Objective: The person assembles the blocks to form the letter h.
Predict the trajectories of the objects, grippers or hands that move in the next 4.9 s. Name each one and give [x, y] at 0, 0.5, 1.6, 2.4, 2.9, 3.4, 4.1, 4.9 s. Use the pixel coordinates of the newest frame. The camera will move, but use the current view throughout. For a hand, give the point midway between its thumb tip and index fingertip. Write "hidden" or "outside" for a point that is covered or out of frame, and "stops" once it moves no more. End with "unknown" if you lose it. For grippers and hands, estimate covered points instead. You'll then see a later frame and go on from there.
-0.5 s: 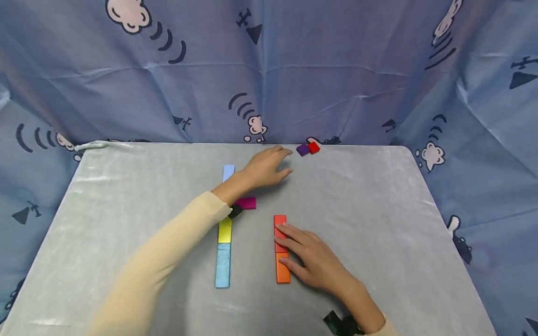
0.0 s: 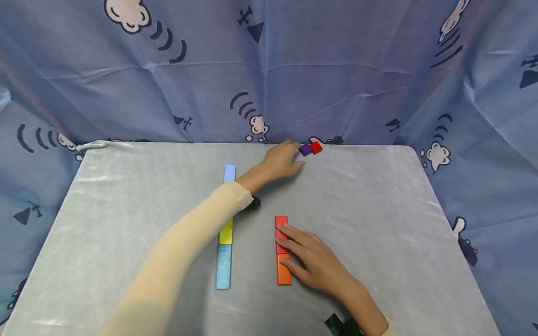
small purple square block: [305, 149] [308, 147] [301, 155] [272, 187] [269, 197] [266, 201] stops
left hand: [311, 155] [317, 151] [308, 159] [285, 188] [282, 196] [279, 201] stops

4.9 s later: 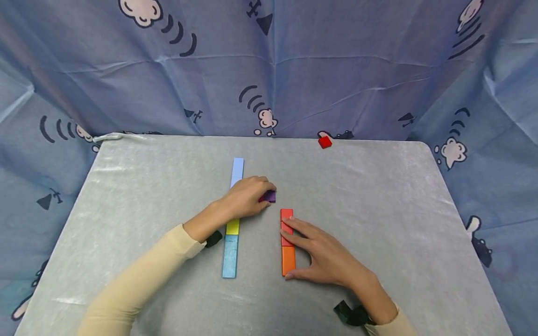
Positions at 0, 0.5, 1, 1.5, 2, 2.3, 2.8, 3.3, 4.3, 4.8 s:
left hand: [283, 196] [282, 197] [285, 194] [281, 197] [280, 198] [279, 198] [291, 185] [311, 169] [335, 150] [341, 148]

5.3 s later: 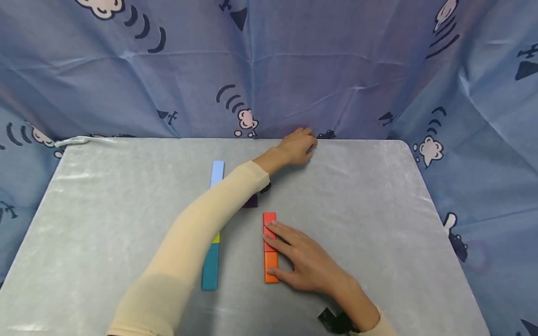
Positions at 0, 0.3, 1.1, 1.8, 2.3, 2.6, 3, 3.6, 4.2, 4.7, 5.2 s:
small red square block: [309, 147] [309, 147] [301, 155] [292, 163] [283, 177] [278, 186] [273, 197] [268, 202] [267, 205] stops
left hand: [322, 151] [320, 151] [307, 157] [304, 165] [297, 178] [291, 187] [284, 198] [279, 204] stops

